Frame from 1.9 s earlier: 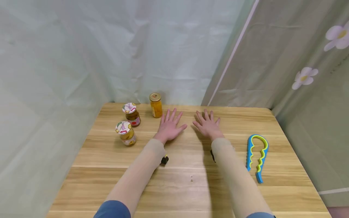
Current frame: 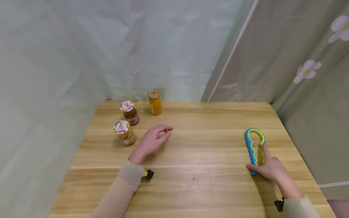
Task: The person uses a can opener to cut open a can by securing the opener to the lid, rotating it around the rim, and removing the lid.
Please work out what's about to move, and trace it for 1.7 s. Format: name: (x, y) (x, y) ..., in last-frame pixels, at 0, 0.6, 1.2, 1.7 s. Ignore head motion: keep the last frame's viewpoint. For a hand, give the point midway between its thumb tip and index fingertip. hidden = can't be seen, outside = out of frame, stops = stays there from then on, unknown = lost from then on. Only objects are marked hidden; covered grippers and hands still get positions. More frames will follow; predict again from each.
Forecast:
blue and green jar opener: (256, 150) (255, 144) (254, 128) (241, 105)
right hand: (252, 155) (258, 151) (256, 139) (240, 117)

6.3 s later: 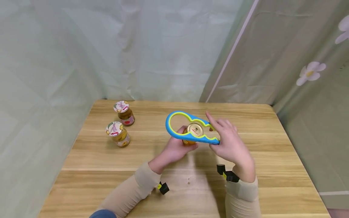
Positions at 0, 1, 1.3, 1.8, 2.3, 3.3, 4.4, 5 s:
blue and green jar opener: (193, 128) (191, 131) (190, 132) (190, 135) (191, 137) (192, 141) (202, 136) (203, 135)
slim glass jar of orange jam: (191, 136) (190, 139) (189, 140) (191, 142) (191, 144) (192, 147) (193, 140) (190, 132)
small gold jar lid: (195, 130) (194, 131) (194, 133) (194, 135) (195, 138) (197, 142) (206, 137) (207, 136)
left hand: (190, 137) (190, 138) (190, 139) (192, 141) (193, 144) (192, 150) (194, 147) (191, 132)
right hand: (203, 129) (199, 132) (197, 133) (197, 135) (198, 136) (199, 138) (207, 137) (208, 136)

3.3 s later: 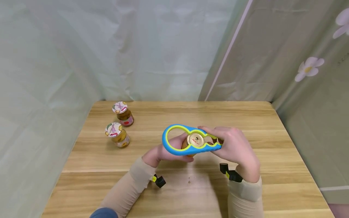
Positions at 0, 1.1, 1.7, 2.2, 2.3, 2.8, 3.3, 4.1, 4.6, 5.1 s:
blue and green jar opener: (191, 140) (201, 135) (202, 134) (209, 126) (213, 123) (223, 116) (227, 114) (223, 117) (219, 117) (216, 119)
slim glass jar of orange jam: (190, 146) (191, 140) (188, 131) (193, 117) (196, 114) (202, 108) (208, 107) (209, 108) (207, 108) (205, 113)
small gold jar lid: (196, 140) (205, 136) (206, 135) (212, 128) (216, 125) (226, 119) (229, 117) (225, 120) (222, 120) (219, 121)
left hand: (192, 149) (193, 146) (190, 131) (194, 118) (193, 116) (197, 110) (202, 109) (206, 112) (201, 111) (190, 116)
right hand: (198, 137) (206, 135) (207, 134) (214, 128) (219, 126) (228, 121) (231, 120) (229, 122) (226, 122) (223, 123)

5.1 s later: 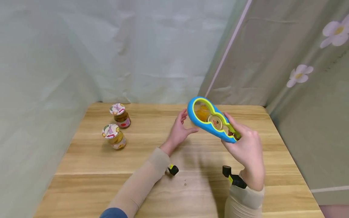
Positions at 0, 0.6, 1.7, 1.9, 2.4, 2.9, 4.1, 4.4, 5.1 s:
blue and green jar opener: (213, 121) (204, 124) (189, 138) (189, 139) (188, 142) (189, 142) (202, 136) (207, 131) (219, 125)
small gold jar lid: (215, 123) (207, 126) (193, 139) (193, 139) (192, 143) (194, 143) (193, 139) stops
left hand: (187, 118) (170, 118) (185, 133) (185, 135) (186, 138) (187, 139) (187, 136) stops
right hand: (219, 125) (212, 127) (198, 136) (198, 137) (197, 140) (197, 140) (210, 135) (216, 132) (230, 129)

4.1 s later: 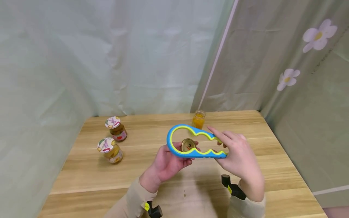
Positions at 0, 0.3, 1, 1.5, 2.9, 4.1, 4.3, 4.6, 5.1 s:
blue and green jar opener: (197, 143) (202, 138) (214, 131) (215, 131) (225, 129) (223, 129) (222, 129) stops
small gold jar lid: (188, 146) (188, 145) (190, 147) (191, 147) (188, 144) (198, 140) stops
left hand: (182, 144) (182, 144) (184, 144) (185, 145) (183, 141) (194, 140) (194, 141) (194, 143) (194, 144)
right hand: (205, 141) (211, 138) (224, 134) (225, 134) (236, 134) (233, 134) (232, 134) stops

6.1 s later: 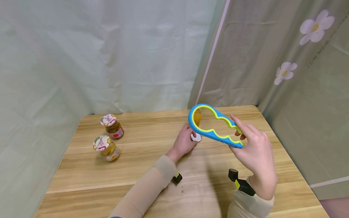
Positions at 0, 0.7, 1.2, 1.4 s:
left hand: (190, 140) (185, 140) (163, 136) (148, 136)

